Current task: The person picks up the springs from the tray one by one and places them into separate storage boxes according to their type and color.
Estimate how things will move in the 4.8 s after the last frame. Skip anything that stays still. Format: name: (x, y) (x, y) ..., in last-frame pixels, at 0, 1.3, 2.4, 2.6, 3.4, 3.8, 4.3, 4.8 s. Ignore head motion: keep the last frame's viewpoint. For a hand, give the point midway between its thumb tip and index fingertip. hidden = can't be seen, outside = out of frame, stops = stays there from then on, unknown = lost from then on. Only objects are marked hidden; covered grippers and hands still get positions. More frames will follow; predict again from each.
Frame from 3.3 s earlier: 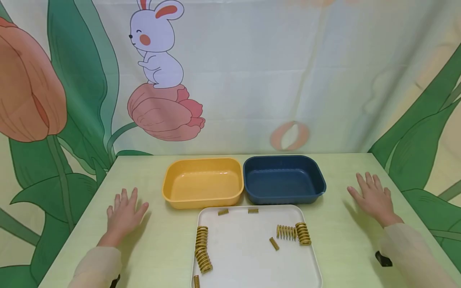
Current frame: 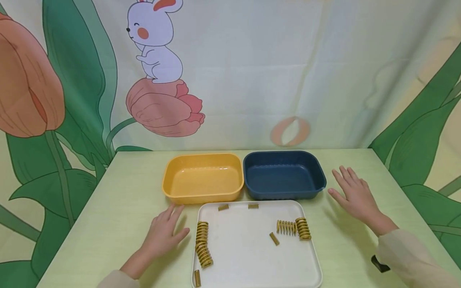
left hand: (186, 209) (194, 215) (197, 217) stops

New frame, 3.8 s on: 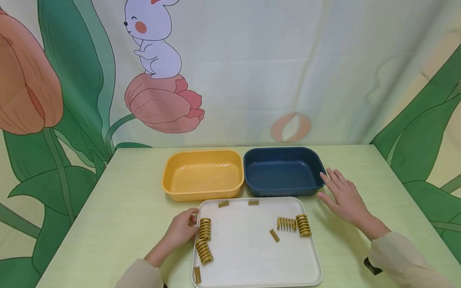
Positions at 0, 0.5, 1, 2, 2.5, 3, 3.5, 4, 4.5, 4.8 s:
right hand: (304, 179) (301, 180) (296, 182) (283, 188) (278, 190) (273, 192) (269, 193) (267, 194) (264, 195) (261, 196)

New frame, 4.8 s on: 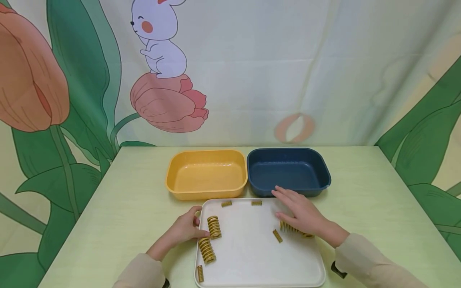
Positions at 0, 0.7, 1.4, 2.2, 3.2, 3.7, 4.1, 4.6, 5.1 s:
large gold spring: (214, 226) (219, 226) (221, 226) (239, 221) (216, 227) stops
right hand: (264, 197) (262, 198) (257, 201) (249, 204) stops

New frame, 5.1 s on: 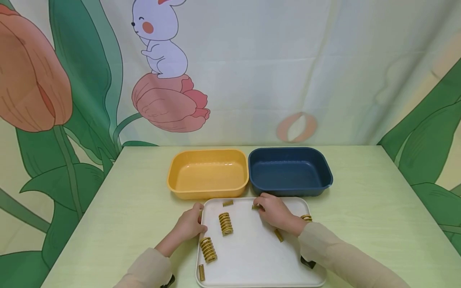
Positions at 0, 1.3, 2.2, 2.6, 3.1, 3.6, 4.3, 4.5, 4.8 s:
small gold spring: (257, 208) (258, 202) (261, 194) (263, 191) (266, 185) (267, 179) (271, 175) stops
right hand: (249, 200) (251, 196) (254, 189) (255, 186) (257, 181) (258, 177) (262, 173) stops

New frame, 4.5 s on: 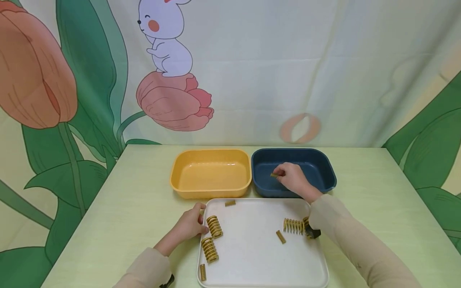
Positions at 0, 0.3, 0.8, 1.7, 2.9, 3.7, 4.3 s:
small gold spring: (275, 175) (277, 174) (279, 173) (282, 174) (284, 178) (284, 180) (282, 183)
right hand: (265, 173) (266, 171) (269, 170) (272, 171) stops

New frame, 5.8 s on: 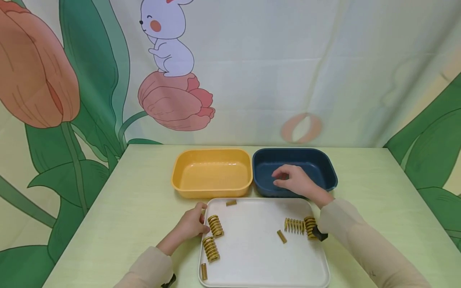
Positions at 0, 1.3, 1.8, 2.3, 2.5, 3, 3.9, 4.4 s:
right hand: (264, 176) (253, 183) (249, 187) (245, 190) (243, 191) (240, 194) (234, 199) (232, 200)

